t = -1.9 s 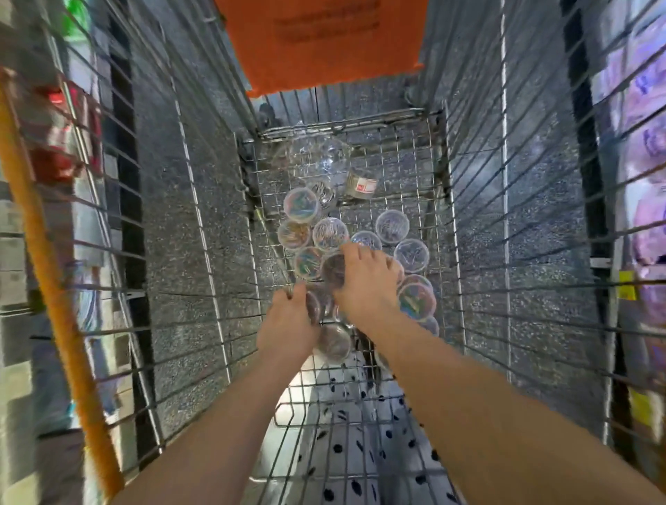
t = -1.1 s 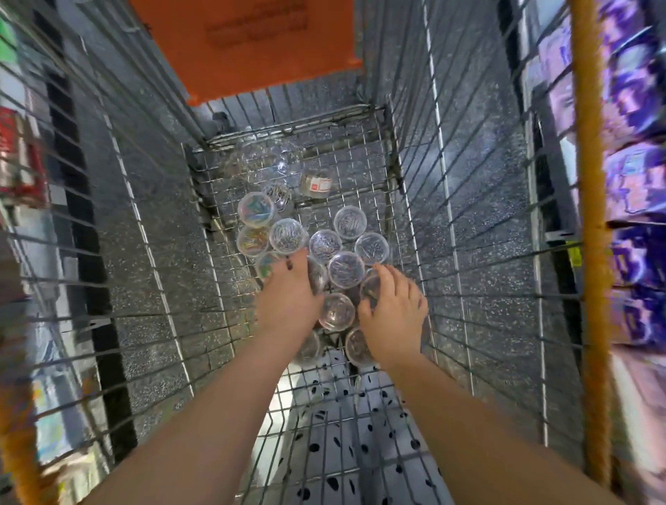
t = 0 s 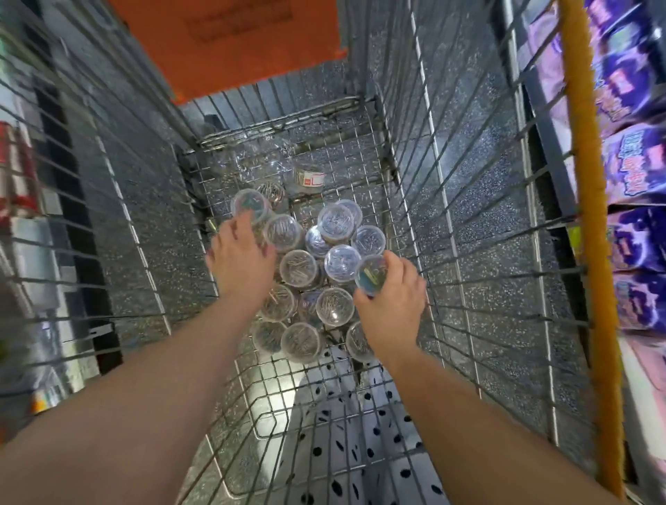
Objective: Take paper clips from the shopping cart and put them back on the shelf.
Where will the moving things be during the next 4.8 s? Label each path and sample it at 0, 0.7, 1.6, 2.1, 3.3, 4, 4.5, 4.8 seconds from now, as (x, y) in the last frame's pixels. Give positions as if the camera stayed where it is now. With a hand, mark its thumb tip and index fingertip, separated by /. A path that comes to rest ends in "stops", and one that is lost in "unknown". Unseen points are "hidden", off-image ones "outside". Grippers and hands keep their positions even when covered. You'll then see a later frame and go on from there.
clear tub of large colored paper clips: (374, 275) (341, 247) (322, 191) hidden hidden hidden hidden hidden
clear tub of colored paper clips: (250, 206) (254, 204) (214, 133) hidden hidden hidden hidden hidden
left hand: (267, 242)/(245, 212) (254, 226)/(250, 166) (243, 169)/(196, 87) unknown
right hand: (361, 285)/(387, 249) (321, 259)/(348, 218) (286, 220)/(322, 141) unknown

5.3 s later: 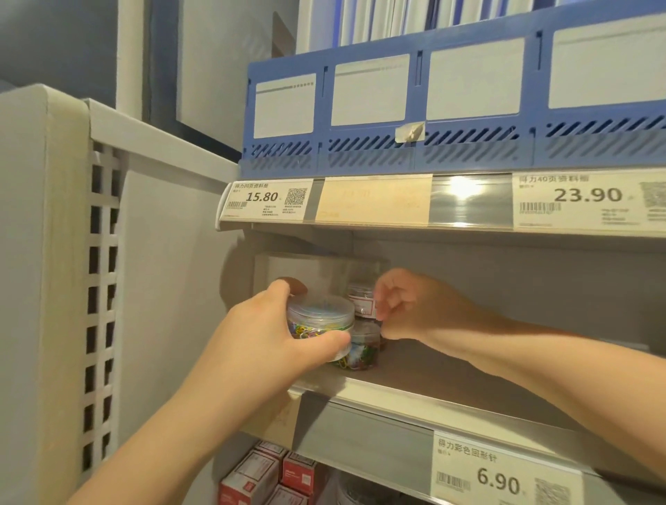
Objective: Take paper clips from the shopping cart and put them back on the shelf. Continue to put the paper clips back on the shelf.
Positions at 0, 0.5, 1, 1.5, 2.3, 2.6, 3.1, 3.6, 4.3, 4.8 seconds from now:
clear tub of colored paper clips: (321, 326) (347, 303) (356, 311) (356, 312) (363, 314) (363, 314) (363, 314) hidden hidden hidden
left hand: (347, 324)/(313, 278) (368, 302)/(329, 253) (304, 299)/(308, 287) (311, 306)/(312, 293) (364, 340)/(381, 323) (502, 457)/(514, 414) unknown
right hand: (374, 332)/(367, 304) (347, 339)/(348, 269) (353, 334)/(368, 276) (355, 335)/(369, 295) (411, 346)/(402, 335) (564, 479)/(531, 467) unknown

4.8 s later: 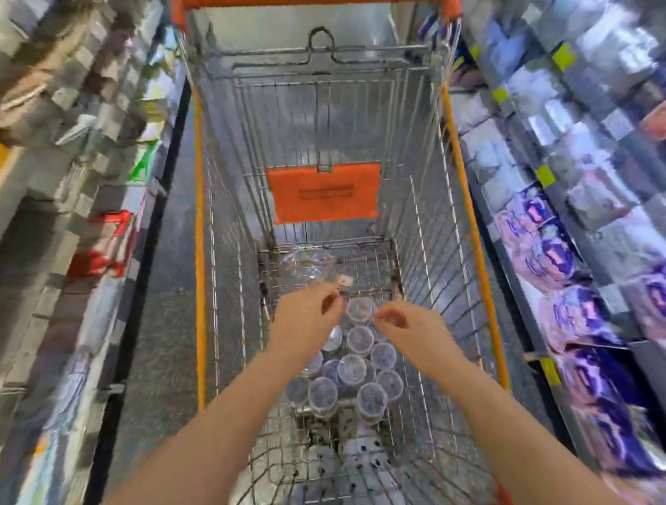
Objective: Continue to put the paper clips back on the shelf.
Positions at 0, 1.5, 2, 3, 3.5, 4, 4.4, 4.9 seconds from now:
clear tub of colored paper clips: hidden (382, 354) (389, 351) (405, 344) (355, 340) (296, 361) (298, 378) (296, 373)
clear tub of silver paper clips: (352, 369) (352, 369) (349, 368) (388, 326) stops
left hand: (340, 294)/(334, 303) (352, 395)/(348, 356) (349, 376)/(338, 348) (387, 330)/(386, 307) (362, 358)/(347, 319) (311, 364)/(280, 351) (315, 379)/(281, 368) (315, 377)/(284, 362)
right hand: (380, 318)/(373, 316) (364, 355)/(391, 348) (378, 347)/(399, 347) (405, 338)/(414, 342) (350, 337)/(360, 331) (342, 369)/(340, 357) (333, 383)/(330, 350) (321, 381)/(327, 351)

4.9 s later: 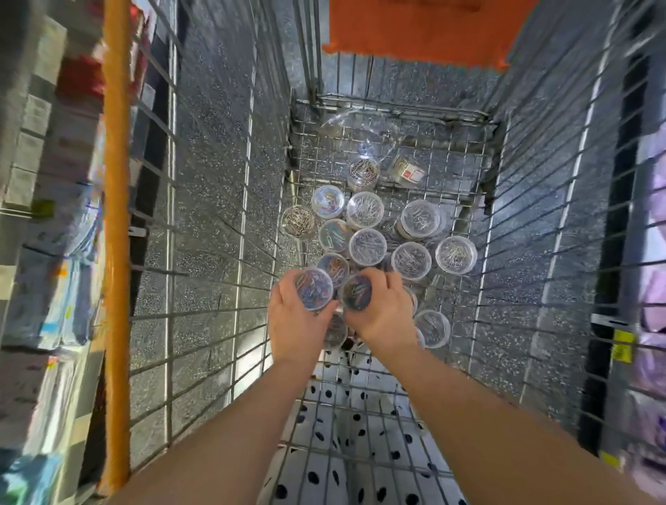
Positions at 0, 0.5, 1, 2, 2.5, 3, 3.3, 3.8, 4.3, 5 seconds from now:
clear tub of colored paper clips: (313, 288) (334, 236) hidden hidden hidden hidden hidden hidden hidden hidden
clear tub of colored paper clips: (357, 293) (411, 247) hidden hidden hidden hidden hidden hidden hidden hidden
left hand: (337, 300)/(300, 270) (378, 268)/(320, 200) unknown
right hand: (344, 306)/(361, 270) (376, 274)/(416, 208) unknown

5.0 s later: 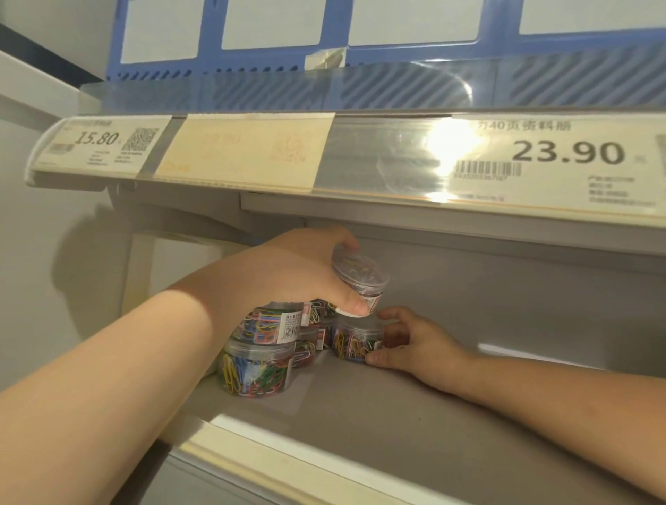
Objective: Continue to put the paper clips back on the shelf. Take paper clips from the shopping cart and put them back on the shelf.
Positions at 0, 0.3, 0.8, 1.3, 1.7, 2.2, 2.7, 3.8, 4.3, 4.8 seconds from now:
clear tub of colored paper clips: (358, 284) (357, 280) (357, 291) (363, 308) (358, 309) (357, 307) (357, 307) hidden hidden hidden
left hand: (370, 309)/(365, 247) (371, 303)/(364, 245) (373, 327)/(379, 263) (361, 269)/(357, 219) (356, 269)/(352, 236) (355, 264)/(348, 243) (359, 272)/(352, 256) outside unknown
right hand: (361, 359)/(368, 314) (361, 356)/(369, 313) (341, 330)/(350, 276) (353, 323)/(363, 302) (353, 339)/(361, 304) (351, 327)/(358, 303) (353, 325)/(359, 303) unknown

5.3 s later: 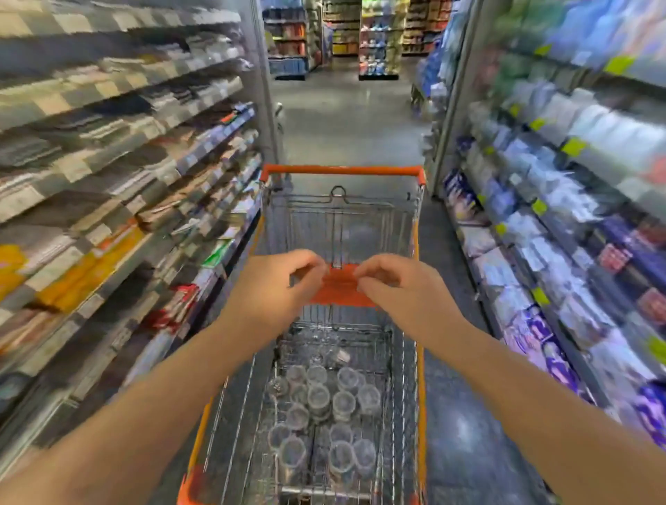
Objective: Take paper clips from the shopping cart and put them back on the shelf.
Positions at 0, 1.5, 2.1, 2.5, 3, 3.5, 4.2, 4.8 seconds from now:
clear tub of colored paper clips: hidden hidden (291, 417) (293, 372) (311, 277) (296, 220) hidden hidden
clear tub of greenish paper clips: hidden (293, 395) (292, 391) (305, 352) (335, 273) (350, 213) hidden hidden
left hand: (326, 264)/(329, 278) (305, 414)/(284, 395) (297, 422)/(281, 409) (304, 376)/(286, 361) (323, 284)/(308, 264) (325, 230)/(303, 192) unknown
right hand: (356, 278)/(350, 279) (296, 390)/(288, 380) (297, 388)/(293, 377) (300, 360)/(304, 339) (320, 282)/(336, 260) (330, 231)/(343, 173) unknown

